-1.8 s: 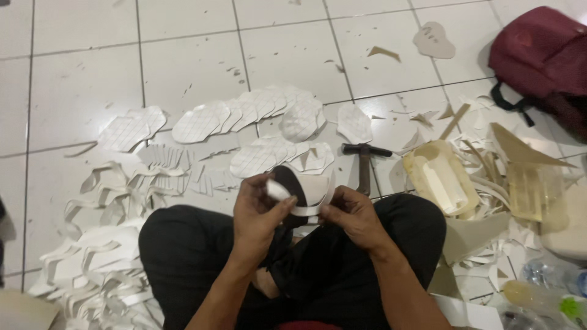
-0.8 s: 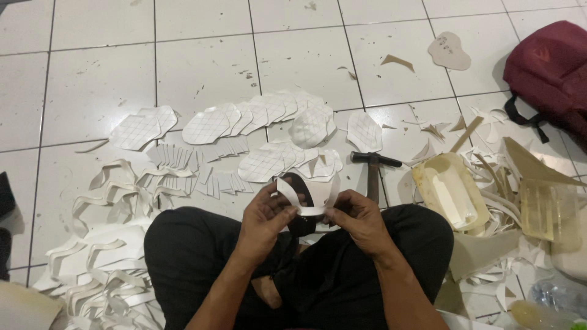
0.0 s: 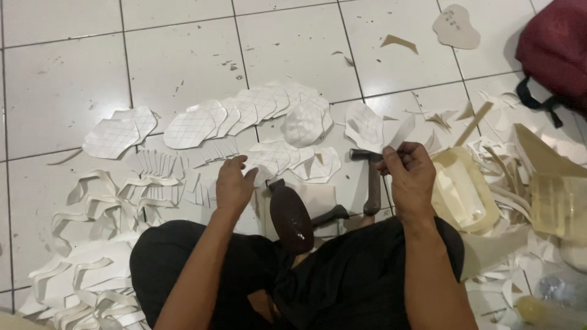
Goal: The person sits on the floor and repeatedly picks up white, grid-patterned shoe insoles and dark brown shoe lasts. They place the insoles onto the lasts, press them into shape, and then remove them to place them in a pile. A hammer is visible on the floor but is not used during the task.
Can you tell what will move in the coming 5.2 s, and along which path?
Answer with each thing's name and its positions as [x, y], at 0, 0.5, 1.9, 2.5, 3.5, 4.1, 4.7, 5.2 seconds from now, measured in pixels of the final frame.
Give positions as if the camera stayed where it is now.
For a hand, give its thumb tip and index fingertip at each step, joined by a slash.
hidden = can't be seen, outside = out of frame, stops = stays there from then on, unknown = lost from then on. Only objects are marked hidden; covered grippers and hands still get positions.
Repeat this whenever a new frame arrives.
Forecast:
white curved trim strip: [385, 156] [378, 146] [373, 160] [369, 164] [376, 189] [299, 260] [298, 247] [298, 245]
white grid-patterned shoe panel: [257, 166] [254, 164] [284, 213] [286, 211] stops
left hand: [254, 171]/[244, 160] [257, 176]/[240, 153] [287, 202]/[287, 166] [274, 220]/[268, 198] [260, 223]/[250, 211] [287, 265]/[288, 254] [286, 249]/[282, 254] [286, 247]/[282, 249]
right hand: [387, 149]/[395, 150] [381, 145]/[387, 146] [378, 157]/[384, 155] [374, 162]/[380, 159] [369, 195]/[380, 187] [310, 253]/[314, 253] [308, 240]/[314, 237] [310, 237]/[315, 234]

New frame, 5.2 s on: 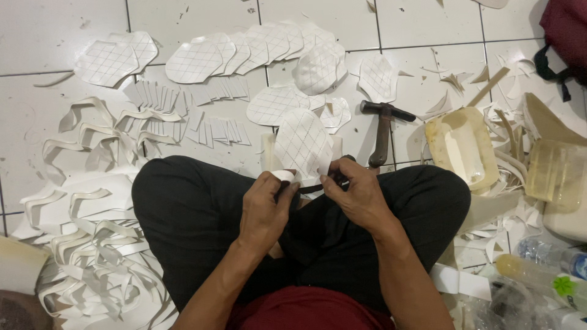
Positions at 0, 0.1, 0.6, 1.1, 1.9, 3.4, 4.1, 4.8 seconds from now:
left hand: [298, 182]/[294, 184] [298, 182]/[294, 184] [297, 180]/[293, 182] [296, 182]/[264, 159] [309, 194]/[313, 185] [312, 196]/[320, 178] stops
right hand: [321, 177]/[326, 174] [321, 177]/[326, 174] [321, 177]/[327, 175] [320, 176]/[326, 176] [325, 174]/[329, 173] [327, 161]/[337, 161] [334, 144]/[328, 141] [328, 146]/[326, 153]

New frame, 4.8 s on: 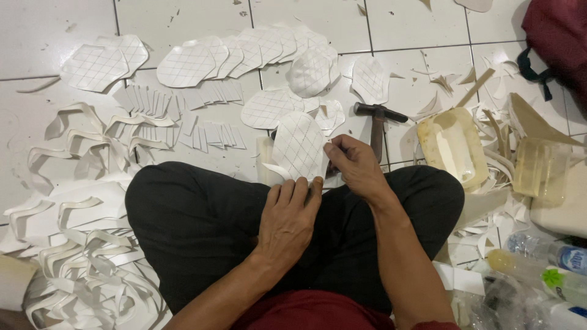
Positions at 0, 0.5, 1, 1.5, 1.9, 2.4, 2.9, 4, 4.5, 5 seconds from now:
white curved trim strip: [301, 177] [300, 178] [301, 185] [298, 184] [299, 184] [310, 189] stops
white grid-patterned shoe panel: [300, 147] [301, 148] [302, 150] [305, 149] [305, 149] [319, 155] stops
left hand: [312, 200]/[319, 181] [310, 200]/[320, 182] [290, 179]/[273, 172] [288, 181]/[285, 178] [285, 176]/[281, 174] [308, 184]/[296, 182] [297, 176]/[290, 173] [292, 188]/[292, 185] [293, 192]/[292, 189] [295, 173]/[291, 172]
right hand: [326, 148]/[323, 155] [325, 153]/[329, 162] [318, 185]/[320, 180] [306, 197]/[297, 188] [302, 199]/[295, 187] [313, 201]/[310, 197] stops

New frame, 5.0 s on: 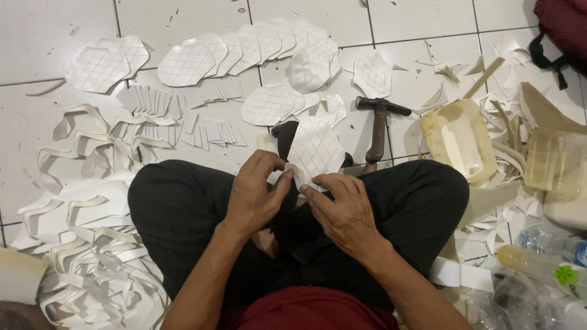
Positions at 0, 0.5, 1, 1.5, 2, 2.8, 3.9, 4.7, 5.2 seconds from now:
white curved trim strip: [305, 183] [305, 181] [305, 180] [305, 180] [305, 181] [313, 188] [313, 208] [314, 194] [314, 200]
white grid-patterned shoe panel: [316, 151] [316, 152] [315, 151] [314, 152] [314, 152] [314, 154] [310, 172] [315, 163] [309, 168]
left hand: [291, 170]/[286, 169] [289, 168]/[286, 166] [290, 170]/[288, 166] [285, 166]/[283, 164] [287, 165]/[278, 157] [292, 158]/[273, 145] [302, 190]/[298, 187] [312, 197]/[304, 207] [312, 201]/[306, 181]
right hand: [309, 198]/[304, 191] [305, 197]/[301, 183] [306, 195]/[299, 180] [306, 194]/[299, 179] [306, 195]/[298, 180] [345, 172]/[356, 152] [342, 172]/[340, 177] [315, 198]/[322, 183] [318, 204]/[314, 189]

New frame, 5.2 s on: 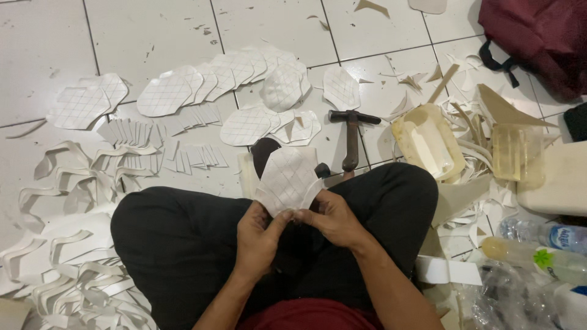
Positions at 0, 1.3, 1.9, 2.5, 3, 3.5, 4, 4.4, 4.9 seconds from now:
white curved trim strip: [293, 211] [346, 104] [346, 104] hidden hidden hidden hidden hidden hidden
white grid-patterned shoe panel: [289, 182] [341, 86] stops
white curved trim strip: hidden hidden hidden hidden hidden hidden [108, 167] [73, 181] [230, 207]
left hand: [290, 211]/[283, 193] [294, 259]/[302, 242] [288, 263]/[291, 266] [313, 278]/[298, 268] [312, 273]/[306, 263] [186, 174]/[184, 167] [118, 183]/[120, 175] [75, 174]/[74, 167] [250, 217]/[255, 207]
right hand: [297, 213]/[293, 200] [370, 115]/[371, 121] [370, 118]/[370, 124] [314, 118]/[318, 122] [304, 120]/[309, 120] [305, 121]/[309, 120] [305, 118]/[309, 120] [307, 115]/[309, 119] [259, 215]/[248, 192]

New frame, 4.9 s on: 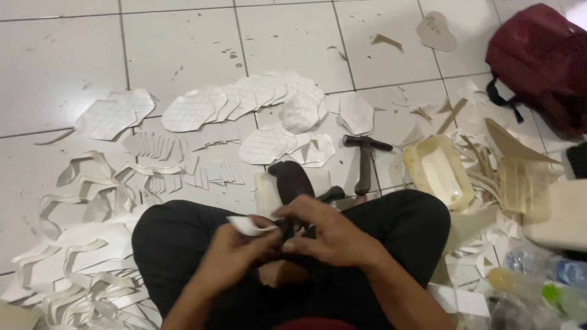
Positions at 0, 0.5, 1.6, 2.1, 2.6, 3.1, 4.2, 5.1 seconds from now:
white curved trim strip: [252, 226] [310, 222] [300, 222] [299, 224] [298, 244] [340, 193] [348, 159] [351, 161]
white grid-patterned shoe panel: [262, 147] [262, 147] [262, 147] [262, 147] [262, 147] [262, 147] [264, 146] [280, 194]
left hand: [271, 237]/[276, 228] [299, 228]/[293, 218] [286, 229]/[280, 203] [284, 229]/[277, 198] [293, 236]/[292, 234] [245, 161]/[236, 156] [259, 143]/[252, 145] [277, 168]/[265, 148]
right hand: [285, 238]/[274, 214] [328, 208]/[326, 209] [319, 213]/[318, 211] [318, 221]/[316, 203] [303, 250]/[304, 251] [348, 175]/[346, 171] [351, 152]/[349, 149] [352, 157]/[351, 155]

